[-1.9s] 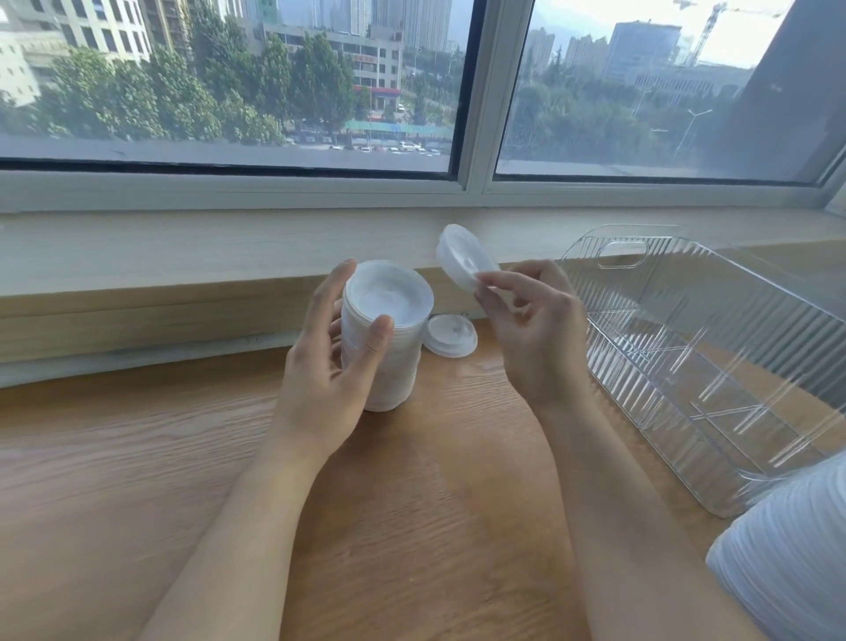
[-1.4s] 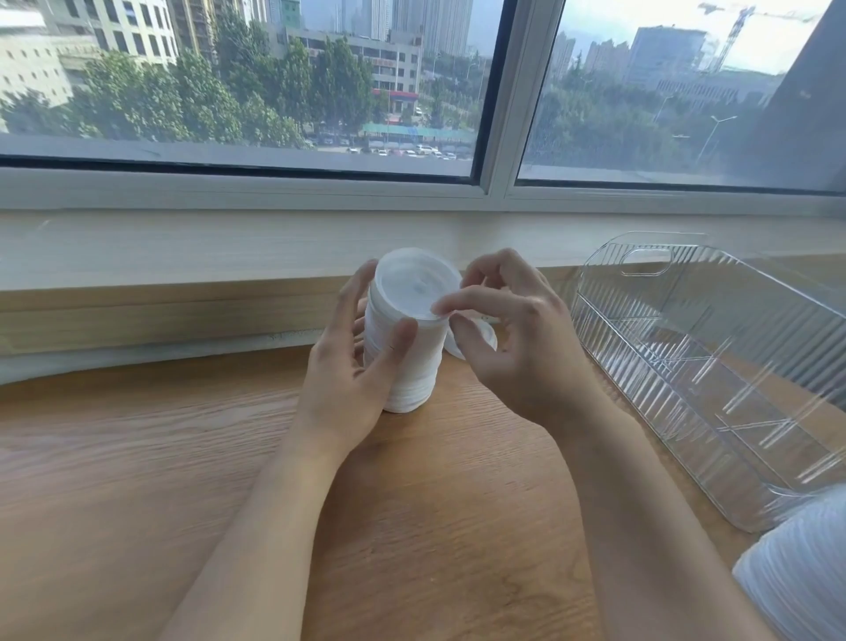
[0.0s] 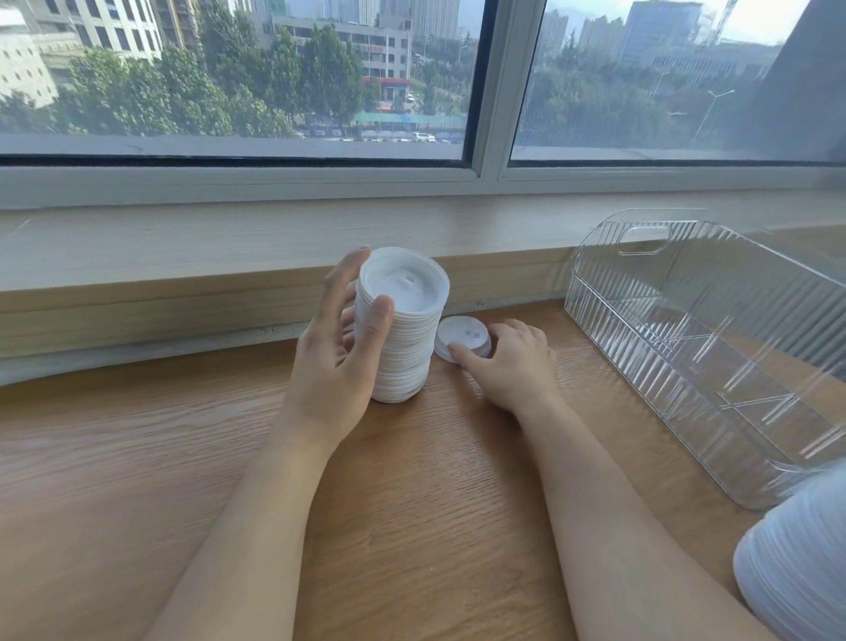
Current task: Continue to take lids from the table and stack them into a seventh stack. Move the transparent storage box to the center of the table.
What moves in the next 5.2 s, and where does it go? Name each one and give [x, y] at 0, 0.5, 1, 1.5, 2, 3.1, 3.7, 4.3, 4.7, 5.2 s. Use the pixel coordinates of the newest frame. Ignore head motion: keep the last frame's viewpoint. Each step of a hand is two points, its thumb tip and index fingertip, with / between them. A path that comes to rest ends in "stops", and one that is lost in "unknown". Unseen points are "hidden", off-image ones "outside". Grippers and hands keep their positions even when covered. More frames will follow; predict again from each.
white plastic lid: [461, 337] [465, 304] [409, 270] [403, 276] hidden hidden hidden hidden hidden hidden
stack of white lids: [402, 328] [402, 328] [402, 328] [400, 326] [438, 380] outside stops
transparent storage box: [714, 350] [714, 350] [714, 350] [714, 350] [714, 350] [714, 350] [714, 350] [741, 331] [708, 331] [686, 340]
left hand: [386, 299]/[372, 248] [387, 295]/[371, 245] [392, 296]/[369, 243] [393, 304]/[369, 244] [449, 375]/[405, 298] outside outside/[845, 152] [651, 272]/[636, 221] [617, 251]/[604, 221] [585, 266]/[571, 237]
right hand: [452, 343]/[484, 334] [472, 299]/[483, 276] [433, 306]/[421, 292] [406, 296]/[432, 253] [451, 348]/[476, 289] unknown

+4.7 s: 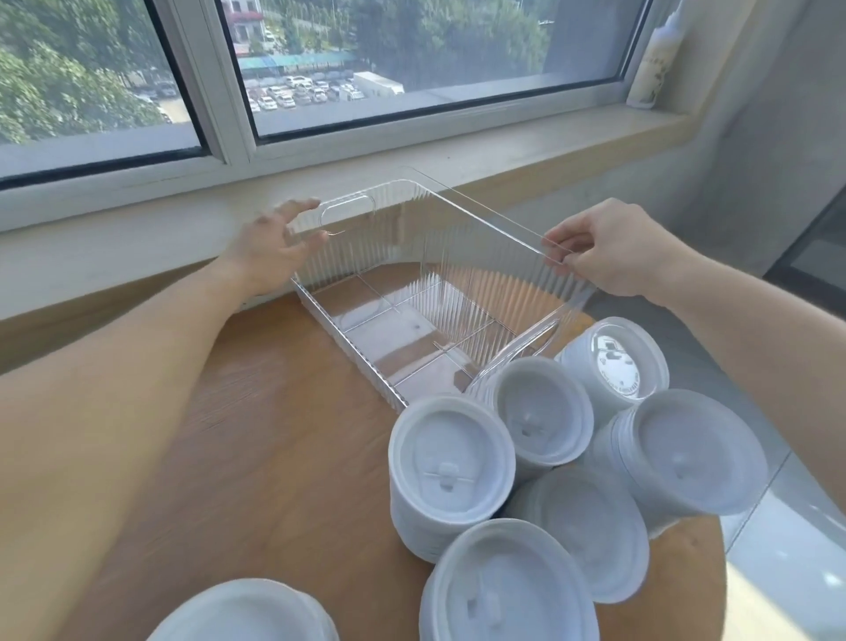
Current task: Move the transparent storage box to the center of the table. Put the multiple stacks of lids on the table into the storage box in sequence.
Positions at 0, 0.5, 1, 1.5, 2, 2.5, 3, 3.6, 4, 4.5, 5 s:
stack of white lids: [245, 616] [245, 616] [245, 616] [245, 616] [245, 616] [245, 616] [245, 616] [245, 616] [245, 616] [245, 616] outside
transparent storage box: [430, 288] [408, 302] [383, 315] [367, 324] [349, 336] [308, 349] [192, 384] [170, 361] [116, 385] [123, 388] [123, 388]
left hand: [325, 233]/[318, 201] [287, 258]/[280, 227] [254, 281]/[250, 253] [219, 298]/[218, 258] [152, 306]/[187, 272] [76, 343]/[116, 294] outside outside outside outside outside/[163, 620]
right hand: [559, 257]/[540, 252] [560, 265]/[529, 252] [550, 263]/[510, 250] [527, 259]/[493, 250] [495, 248]/[457, 241] [458, 304]/[472, 263] [364, 322]/[349, 309] [325, 291]/[294, 259] [239, 303]/[237, 241] outside outside

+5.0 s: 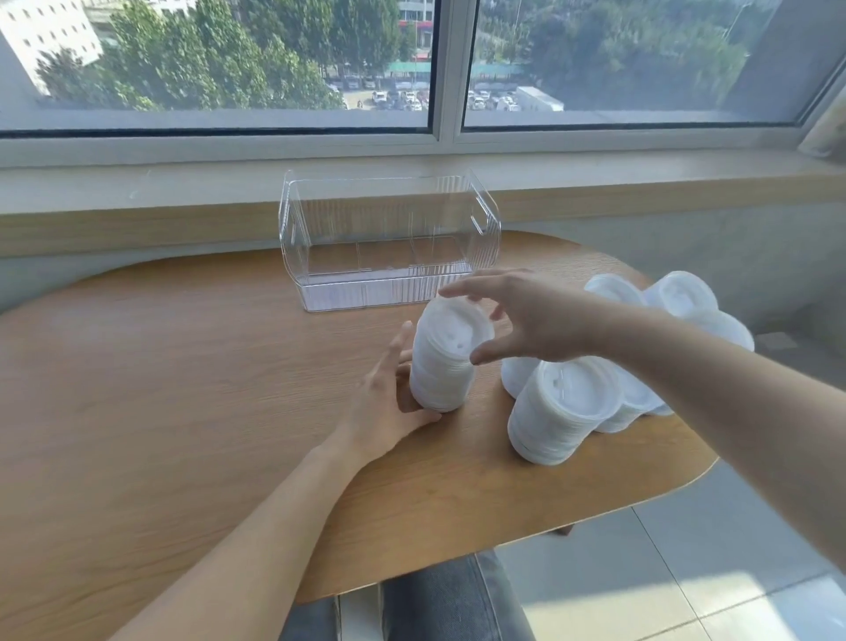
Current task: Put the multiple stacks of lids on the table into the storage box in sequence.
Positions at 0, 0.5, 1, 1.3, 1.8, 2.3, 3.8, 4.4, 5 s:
stack of white lids: [448, 352] [439, 317] [378, 192] [362, 195] [350, 218] [345, 213] [322, 213] stops
stack of white lids: [521, 373] [521, 373] [521, 373] [521, 373] [521, 373] [521, 373] [521, 373] [547, 338] [513, 288]
left hand: [441, 421]/[411, 324] [438, 377]/[396, 290] [383, 243]/[332, 166] [364, 242]/[323, 182] [350, 253]/[308, 206] [376, 257]/[375, 247] [447, 286]/[439, 239] [544, 399]/[533, 335] [502, 351]/[493, 279]
right hand: [469, 359]/[438, 289] [461, 320]/[433, 247] [388, 163]/[385, 116] [370, 184]/[372, 149] [353, 205]/[359, 179] [345, 201]/[355, 187] [453, 202]/[450, 184] [567, 331]/[531, 286] [532, 271]/[495, 228]

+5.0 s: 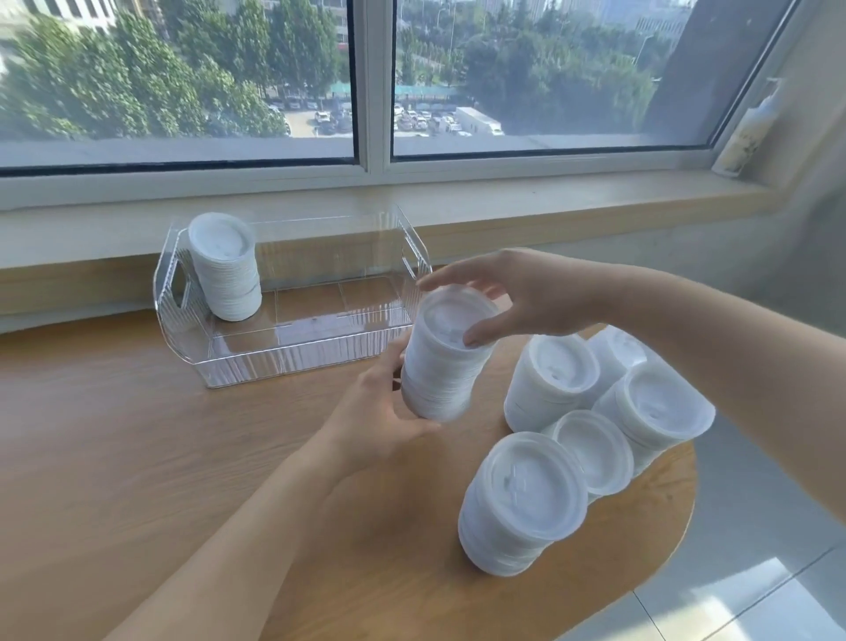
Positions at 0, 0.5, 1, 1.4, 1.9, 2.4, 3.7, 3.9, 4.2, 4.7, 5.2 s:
stack of white lids: [448, 352] [339, 263] [312, 267] [304, 274] [297, 263] [284, 256] stops
stack of white lids: [521, 502] [521, 502] [521, 502] [521, 502] [521, 502] [521, 502] [521, 502] [516, 497] [505, 483] [394, 296] [353, 264]
left hand: [441, 427]/[426, 339] [340, 332]/[307, 250] [317, 323]/[291, 261] [301, 325]/[276, 273] [311, 320]/[317, 312] [310, 311]/[315, 299] [493, 597]/[475, 448] [515, 596]/[477, 453] [504, 562]/[451, 429] [395, 373]/[332, 265] [354, 313]/[325, 246]
right hand: [464, 340]/[418, 288] [336, 240]/[325, 188] [303, 248]/[300, 216] [296, 258]/[294, 225] [290, 250]/[290, 218] [283, 243]/[286, 211] [546, 504]/[496, 423] [540, 514]/[492, 434] [529, 496]/[483, 416] [405, 282]/[374, 225] [356, 247]/[335, 214]

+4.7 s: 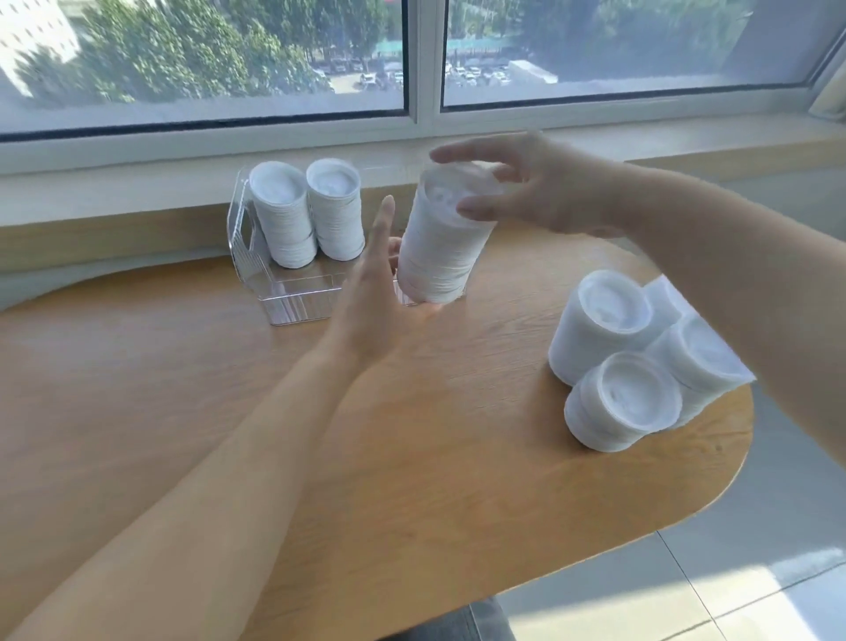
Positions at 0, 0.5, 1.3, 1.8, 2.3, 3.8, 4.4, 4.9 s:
stack of white lids: [446, 233] [404, 212] [396, 214] [384, 206] stops
short stack of white lids: [621, 400] [621, 400] [621, 400] [621, 400] [621, 400] [587, 389] [449, 248] [441, 230]
left hand: [444, 309]/[387, 203] [404, 259]/[377, 193] [411, 258]/[405, 274] [410, 255]/[406, 244] [430, 263]/[427, 217] [602, 446]/[561, 358] [463, 299]/[409, 221] [441, 264]/[415, 215]
right hand: [458, 212]/[429, 157] [407, 192]/[388, 159] [398, 206]/[384, 172] [383, 181]/[377, 155] [408, 164]/[404, 130] [629, 440]/[605, 398] [474, 277]/[453, 242] [457, 244]/[442, 227]

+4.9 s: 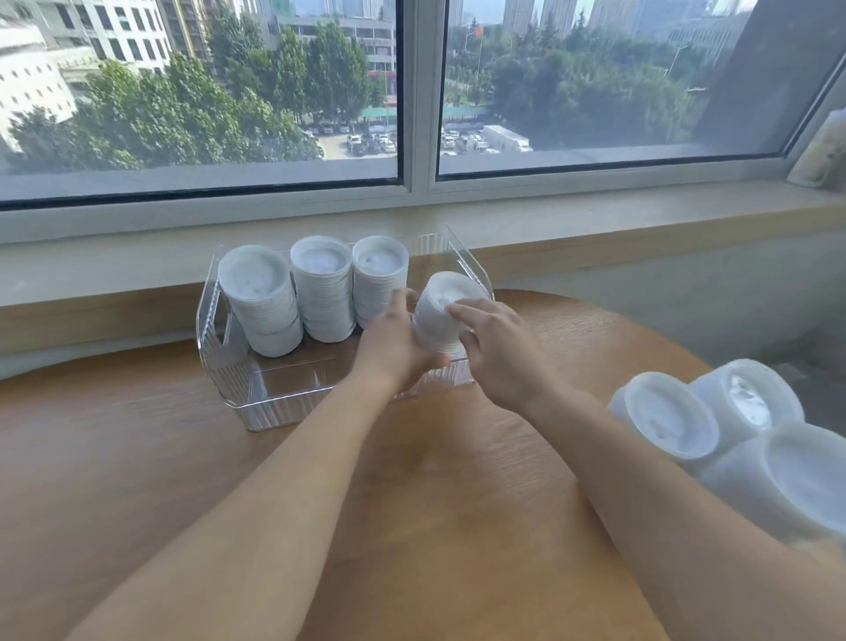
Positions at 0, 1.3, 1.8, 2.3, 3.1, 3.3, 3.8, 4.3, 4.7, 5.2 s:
short stack of white lids: [446, 311] [431, 297] [424, 287] stops
stack of white lids: [661, 420] [661, 420] [661, 420] [661, 420] [623, 420] [594, 388] [458, 287] [443, 299] [451, 305] [450, 321]
left hand: [450, 355]/[418, 298] [423, 347]/[403, 299] [480, 394]/[465, 311] [655, 542]/[597, 389] [625, 496]/[564, 375] [597, 470]/[537, 343] [467, 365]/[411, 254] [445, 356]/[410, 270] [446, 356]/[405, 277] [432, 354]/[410, 284]
right hand: [470, 336]/[451, 314] [446, 328]/[430, 291] [501, 343]/[481, 303] [694, 451]/[655, 373] [660, 442]/[623, 368] [628, 409]/[591, 335] [479, 289]/[452, 234] [456, 298]/[433, 258] [469, 307]/[443, 271] [464, 326]/[435, 287]

